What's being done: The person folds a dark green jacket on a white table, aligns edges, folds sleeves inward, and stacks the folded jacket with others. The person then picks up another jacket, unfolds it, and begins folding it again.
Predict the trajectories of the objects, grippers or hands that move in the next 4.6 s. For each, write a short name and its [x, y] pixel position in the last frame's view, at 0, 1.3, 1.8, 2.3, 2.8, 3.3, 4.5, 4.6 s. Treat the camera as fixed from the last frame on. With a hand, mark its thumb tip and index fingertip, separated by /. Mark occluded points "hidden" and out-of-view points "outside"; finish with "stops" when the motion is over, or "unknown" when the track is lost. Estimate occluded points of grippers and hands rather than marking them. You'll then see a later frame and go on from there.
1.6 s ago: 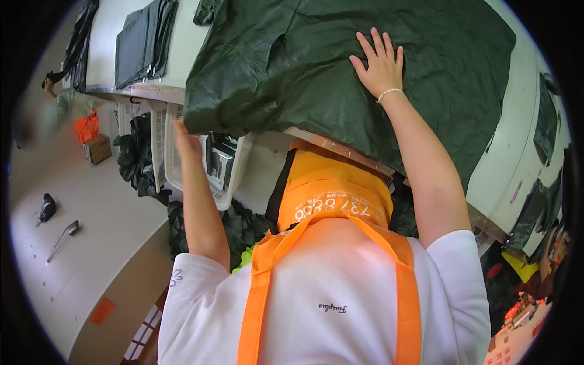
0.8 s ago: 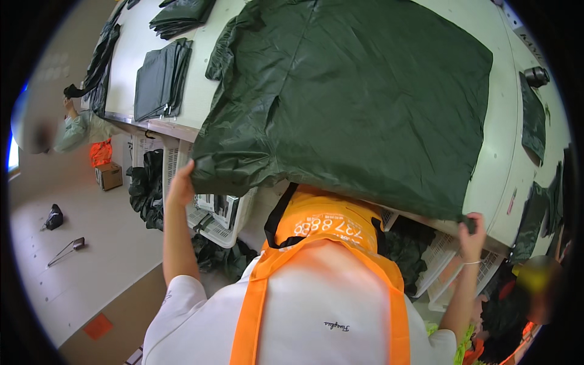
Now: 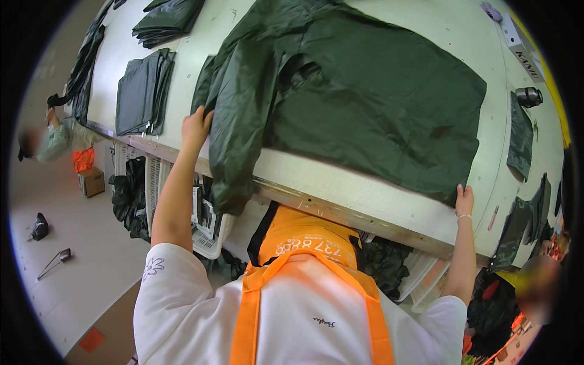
dark green jacket: [347, 100] [331, 112] [350, 104] [363, 85] stops
small pink thread snips: [493, 218] [493, 218] [493, 218] [493, 218] [493, 218] [493, 218] [498, 193] [496, 179]
left hand: [211, 113]/[204, 114] [211, 127]/[206, 129] [218, 117]/[225, 97] [307, 125]/[316, 92] [281, 115]/[282, 83] [364, 87]/[370, 68] [368, 82]/[364, 84] [369, 82]/[364, 84]
right hand: [460, 184]/[462, 193] [344, 193]/[347, 176] [456, 174]/[462, 178] [464, 163]/[471, 155] [446, 158]/[456, 141] [386, 101]/[389, 99] [492, 196]/[495, 194] [491, 184]/[495, 182]

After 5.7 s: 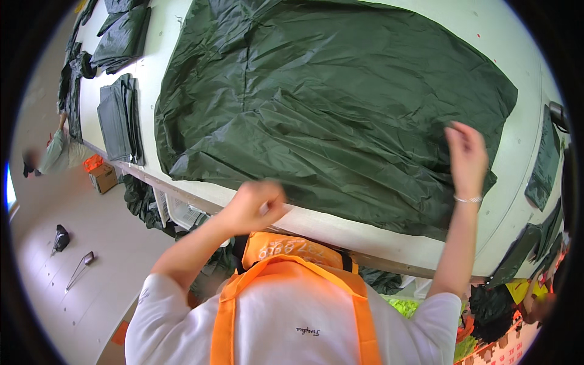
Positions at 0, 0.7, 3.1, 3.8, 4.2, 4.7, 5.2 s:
dark green jacket: [328, 114] [334, 104] [202, 257] [321, 163] [338, 164] [330, 156] [302, 153]
left hand: [281, 207]/[270, 209] outside [180, 133]/[162, 110] [264, 162]/[253, 121] [248, 152]/[242, 111] [369, 192]/[388, 164] [371, 173]/[379, 155]
right hand: [452, 134]/[457, 128] [449, 41]/[445, 21] unknown

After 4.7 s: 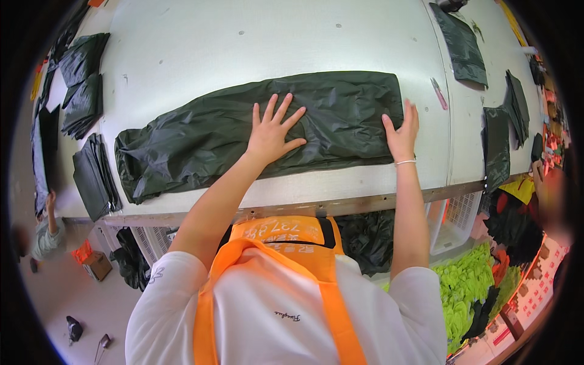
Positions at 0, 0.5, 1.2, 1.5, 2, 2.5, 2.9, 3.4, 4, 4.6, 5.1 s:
dark green jacket: [260, 130] [236, 134] [217, 135] [219, 142] [209, 142] [187, 159] [187, 159] [187, 159] [187, 159] [187, 159] [144, 155]
folded dark green garment: [82, 105] [82, 105] [82, 105] [82, 105] [82, 105] [82, 105] [82, 105] [98, 109] [211, 125] [184, 138] [184, 138]
left hand: [303, 140]/[304, 109] [295, 123]/[296, 108] [236, 113]/[245, 113] [234, 123]/[238, 119] [223, 124]/[225, 120] [203, 157]/[186, 119] [199, 158]/[186, 119] [198, 152]/[190, 120] [165, 153]/[161, 135] [119, 188]/[106, 201] [115, 185]/[118, 179]
right hand: [386, 115]/[404, 101] [295, 118]/[317, 87] [277, 107]/[281, 82] [271, 84]/[272, 62] [252, 149]/[249, 118] [221, 111]/[221, 86] [113, 87]/[120, 90] [112, 106]/[117, 102] [258, 138]/[256, 130] [197, 153]/[178, 129] [218, 153]/[202, 129]

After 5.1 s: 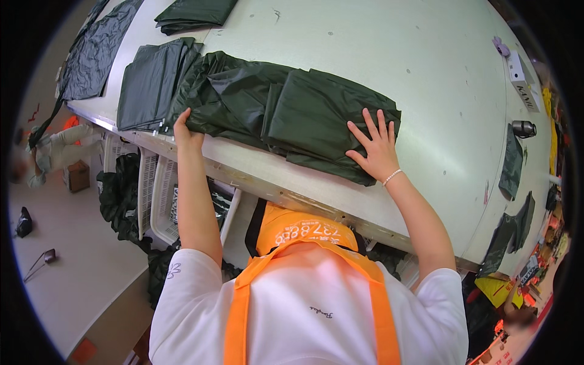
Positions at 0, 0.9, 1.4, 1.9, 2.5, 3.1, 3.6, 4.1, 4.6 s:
dark green jacket: [235, 100] [346, 118] [332, 167] [331, 157] [328, 156] [303, 86] [298, 86] [386, 132] [379, 209]
dark green zippered pouch: [153, 87] [153, 87] [153, 87] [153, 87] [153, 87] [153, 87] [150, 91] [251, 96] [292, 107]
left hand: [189, 108]/[193, 104] [339, 159]/[341, 157] [295, 200]/[298, 194] [325, 200]/[292, 167] [311, 207]/[298, 189] [279, 135]/[276, 130] [182, 86]/[167, 76] [277, 151]/[275, 127] [295, 129]/[294, 127]
right hand: [348, 153]/[350, 124] [404, 125]/[403, 123] [357, 142]/[379, 115] [342, 205]/[354, 180] [348, 191]/[371, 173] [252, 138]/[264, 106] [266, 120]/[262, 87] [347, 143]/[360, 129] [358, 231]/[375, 215]

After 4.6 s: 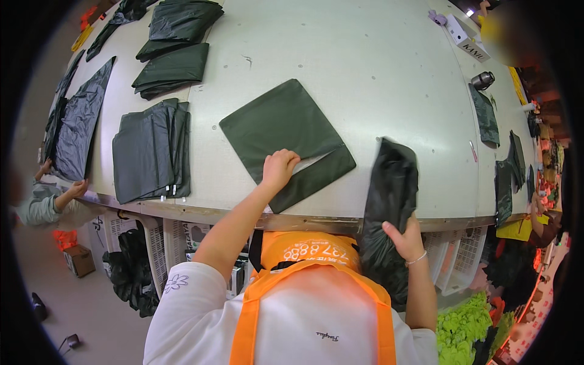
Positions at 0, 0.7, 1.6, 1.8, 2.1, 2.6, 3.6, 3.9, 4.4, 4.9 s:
dark green jacket: [391, 205] [326, 175] [336, 195] [354, 185] [335, 186] [331, 176] [317, 141] [332, 140] [336, 139] [338, 139]
dark green zippered pouch: [287, 141] [304, 116] [265, 147] [302, 137] [342, 115] [333, 117] [311, 100] [319, 107] stops
left hand: [298, 160]/[296, 159] [282, 180]/[280, 171] [337, 148]/[327, 139] [349, 196]/[349, 193] [287, 182]/[281, 148] [309, 192]/[308, 172] [300, 170]/[303, 157] [332, 203]/[339, 166] [311, 164]/[349, 161] [319, 169]/[352, 153]
right hand: [386, 224]/[394, 206] [331, 196]/[325, 166] [318, 194]/[321, 185] [313, 174]/[315, 168] [341, 150]/[349, 131] [328, 130]/[334, 118] [325, 198]/[325, 190] [334, 171]/[329, 163] stops

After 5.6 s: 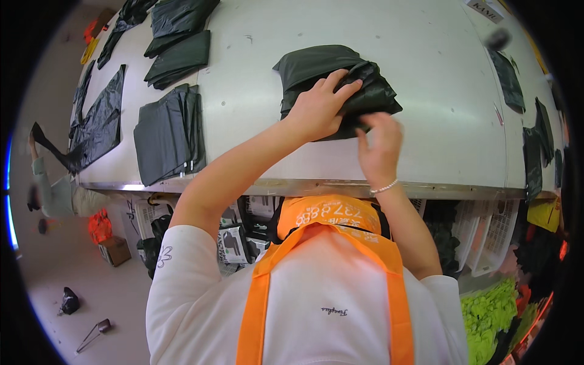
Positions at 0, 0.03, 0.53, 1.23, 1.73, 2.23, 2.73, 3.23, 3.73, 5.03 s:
dark green jacket: [365, 96] [369, 95] [382, 125] hidden hidden hidden hidden hidden hidden hidden
dark green zippered pouch: [315, 69] [318, 68] [337, 87] [341, 96] [344, 136] [339, 136] [338, 129] [339, 133] [340, 132] [343, 140]
left hand: [339, 111]/[358, 83] [341, 113]/[361, 85] [360, 134]/[366, 126] [373, 129]/[381, 119] [382, 134]/[393, 121] [378, 123]/[376, 111] [377, 118]/[379, 100] [379, 130]/[386, 107] [373, 131]/[378, 113] [378, 100]/[373, 102]
right hand: [368, 127]/[368, 117] [361, 129]/[361, 121] [388, 140]/[399, 137] [353, 161]/[352, 161] [395, 156]/[396, 153] [388, 119]/[386, 115] [384, 156]/[386, 156] [385, 132]/[394, 115] [385, 114]/[384, 114] [383, 105]/[386, 107]

